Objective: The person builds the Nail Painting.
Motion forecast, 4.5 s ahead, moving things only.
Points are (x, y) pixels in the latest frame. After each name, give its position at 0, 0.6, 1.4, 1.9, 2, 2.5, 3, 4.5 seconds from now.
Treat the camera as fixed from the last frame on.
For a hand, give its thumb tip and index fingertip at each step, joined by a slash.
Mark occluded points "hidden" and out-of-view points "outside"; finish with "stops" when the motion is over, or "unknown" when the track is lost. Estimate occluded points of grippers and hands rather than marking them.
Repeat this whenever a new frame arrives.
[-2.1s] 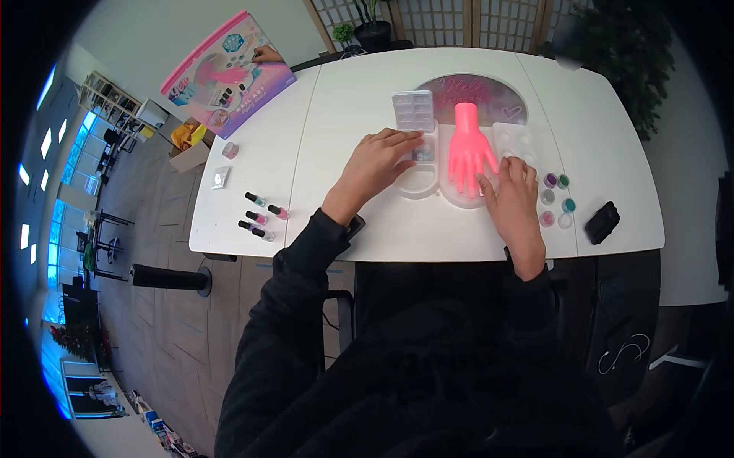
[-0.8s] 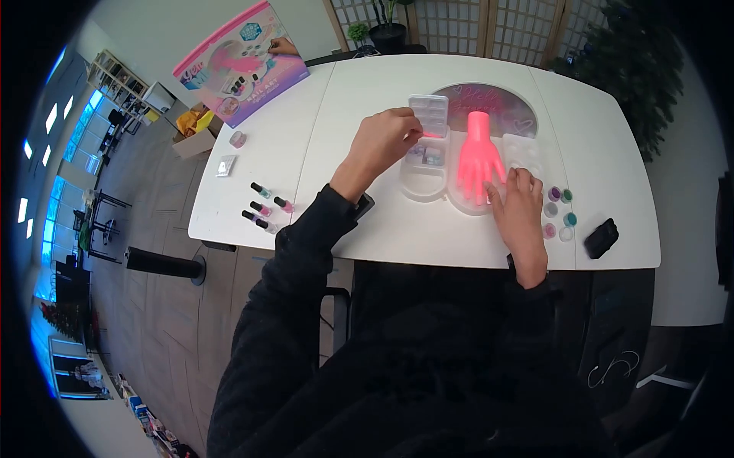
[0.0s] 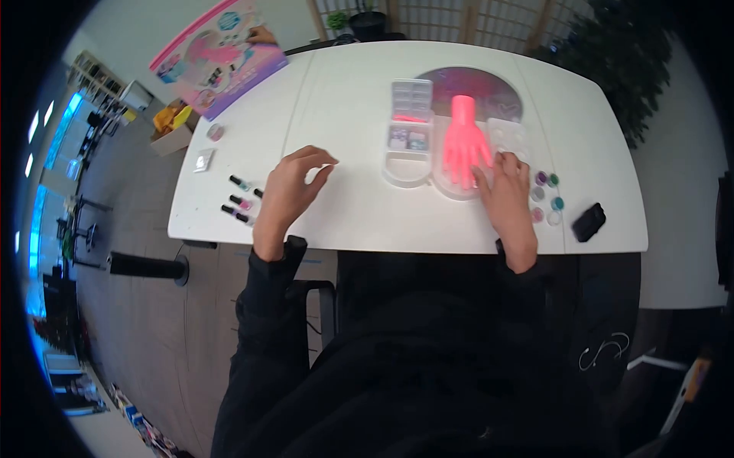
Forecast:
purple nail polish bottle: (229, 211) (229, 211) (232, 208) (270, 173) (296, 172) (389, 152) (394, 156) (394, 156)
clear nail polish bottle: (245, 219) (245, 219) (245, 219) (245, 219) (245, 219) (245, 219) (245, 219) (298, 197)
left hand: (327, 165)/(332, 158) (325, 166)/(329, 156) (228, 208)/(225, 198) (262, 167)/(258, 161) (288, 163)/(282, 156) (391, 157)/(396, 144) (355, 150)/(356, 133) (289, 200)/(286, 180)

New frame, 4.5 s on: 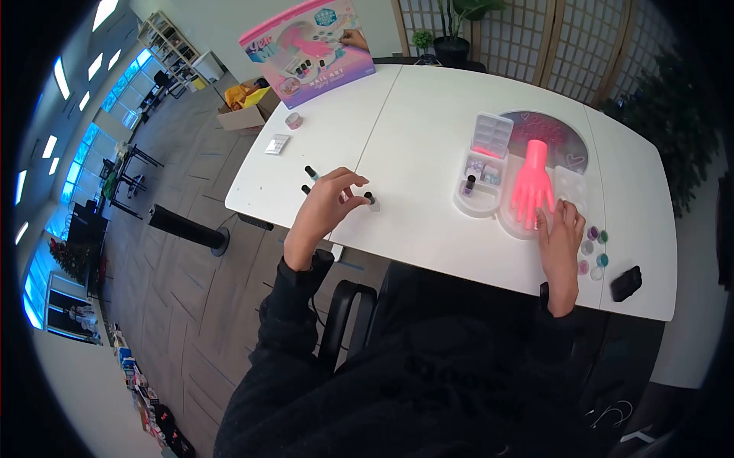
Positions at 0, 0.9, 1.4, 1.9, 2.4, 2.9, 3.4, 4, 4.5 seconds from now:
light pink nail polish bottle: (307, 191) (371, 172) (433, 179) (483, 186) stops
clear nail polish bottle: (372, 202) (373, 202) (373, 202) (373, 202) (482, 196) (495, 182) (496, 188) stops
left hand: (362, 203)/(364, 183) (365, 168)/(369, 154) (478, 189)/(488, 179) (383, 186)/(383, 167) (475, 191)/(487, 188) (495, 187)/(496, 178) (496, 196)/(501, 177) (482, 193)/(502, 171) (325, 178)/(308, 145)

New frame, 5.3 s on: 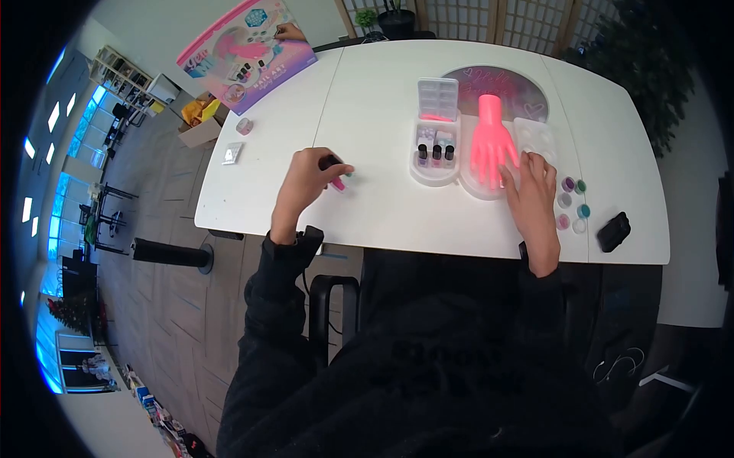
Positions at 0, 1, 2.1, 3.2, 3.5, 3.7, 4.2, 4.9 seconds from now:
hot pink nail polish bottle: (336, 181) (429, 172) hidden (413, 162) stops
teal nail polish bottle: (344, 173) (474, 165) (447, 159) (438, 162) (420, 165) stops
left hand: (349, 166)/(342, 168) (428, 176)/(442, 159) (421, 161)/(430, 157) (450, 116)/(454, 109) (453, 120)/(455, 114) (462, 149)/(464, 142) (510, 176)/(520, 149) (477, 175)/(497, 160)
right hand: (502, 167)/(522, 152) (467, 176)/(472, 149) (444, 164)/(447, 143) (446, 164)/(439, 144) (447, 168)/(450, 149) (511, 179)/(518, 159) (528, 205)/(534, 182) (572, 185)/(573, 179)

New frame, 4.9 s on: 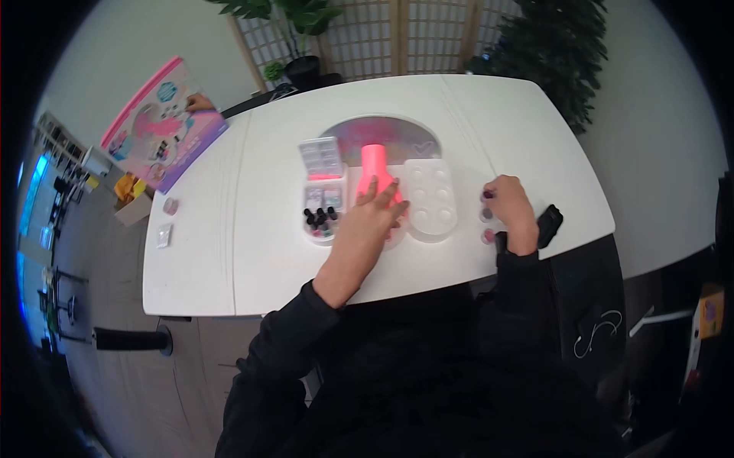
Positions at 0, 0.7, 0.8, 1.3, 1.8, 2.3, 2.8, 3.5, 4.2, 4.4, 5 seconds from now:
purple glitter pot: (487, 195) (465, 170) (444, 169) (417, 175) stops
green glitter pot: (499, 196) (499, 196) (499, 196) (499, 196) (479, 185) (456, 173) (440, 176) stops
silver glitter pot: (486, 214) (486, 214) (486, 214) (486, 214) (486, 214) (486, 214) (477, 207) (460, 194) (420, 197) stops
right hand: (490, 197)/(490, 191) (465, 176)/(466, 162) (443, 173)/(444, 159) (420, 176)/(417, 165) (473, 180)/(474, 170) (453, 176)/(456, 162) (442, 179)/(445, 170) (460, 199)/(456, 184) (427, 197)/(416, 187) (429, 194)/(414, 184) (503, 211)/(509, 201)

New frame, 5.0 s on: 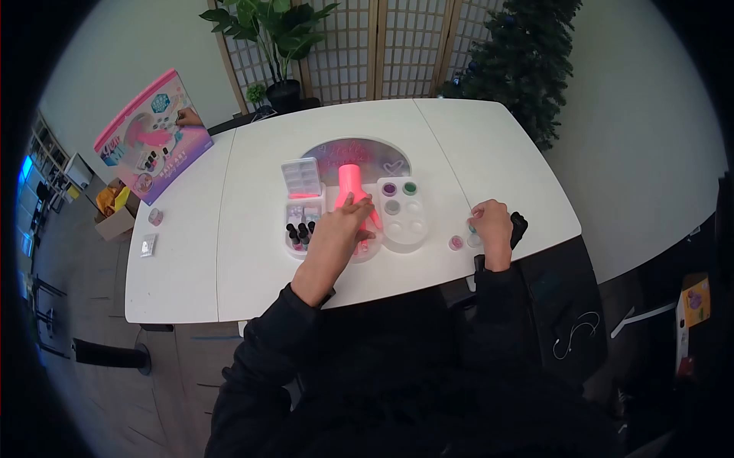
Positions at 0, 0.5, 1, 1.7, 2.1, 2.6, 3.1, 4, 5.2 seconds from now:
teal glitter pot: (473, 223) (447, 202) (416, 202) stops
pink glitter pot: (455, 243) (455, 243) hidden hidden (448, 223) (429, 216) (449, 236) (395, 226) (396, 226)
white glitter pot: (474, 240) (474, 240) (474, 240) (474, 240) (474, 240) (474, 240) (474, 240) (474, 240) (420, 224)
right hand: (470, 221)/(476, 211) (439, 201)/(446, 190) (412, 203)/(416, 190) (453, 234)/(456, 226) (440, 234)/(443, 217) (416, 211)/(416, 198) (445, 241)/(444, 234) (397, 228)/(394, 217) (413, 227)/(420, 212)

